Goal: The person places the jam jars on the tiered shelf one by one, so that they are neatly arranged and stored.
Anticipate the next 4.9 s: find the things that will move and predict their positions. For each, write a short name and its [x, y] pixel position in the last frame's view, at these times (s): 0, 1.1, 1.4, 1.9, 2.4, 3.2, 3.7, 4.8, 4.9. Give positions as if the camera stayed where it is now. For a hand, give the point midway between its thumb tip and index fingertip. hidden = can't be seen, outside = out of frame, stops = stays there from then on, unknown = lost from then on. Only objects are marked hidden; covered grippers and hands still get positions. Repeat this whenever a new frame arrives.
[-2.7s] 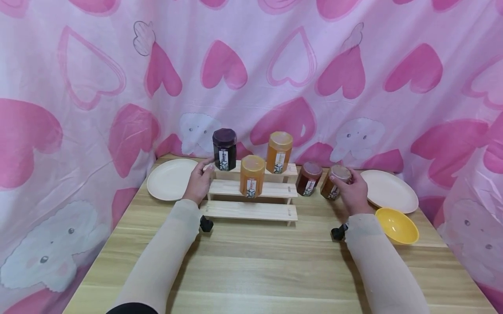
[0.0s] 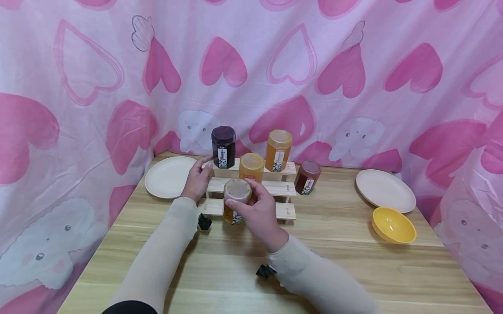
light amber jam jar: [236, 201] [220, 195] stops
right hand: [235, 189] [218, 186] [218, 187] [227, 187] [282, 174] [317, 161] [312, 167] [316, 171] [316, 173]

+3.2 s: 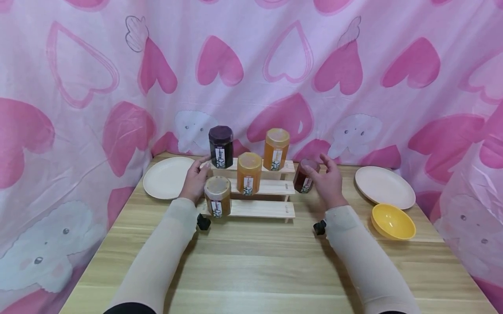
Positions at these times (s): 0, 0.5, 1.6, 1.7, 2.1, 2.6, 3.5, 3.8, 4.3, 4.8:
dark red jam jar: [305, 176] [306, 176] [310, 182] [311, 184] [311, 192] [290, 201] [276, 200] stops
right hand: [315, 159] [311, 165] [314, 170] [315, 171] [314, 179] [294, 188] [278, 192] stops

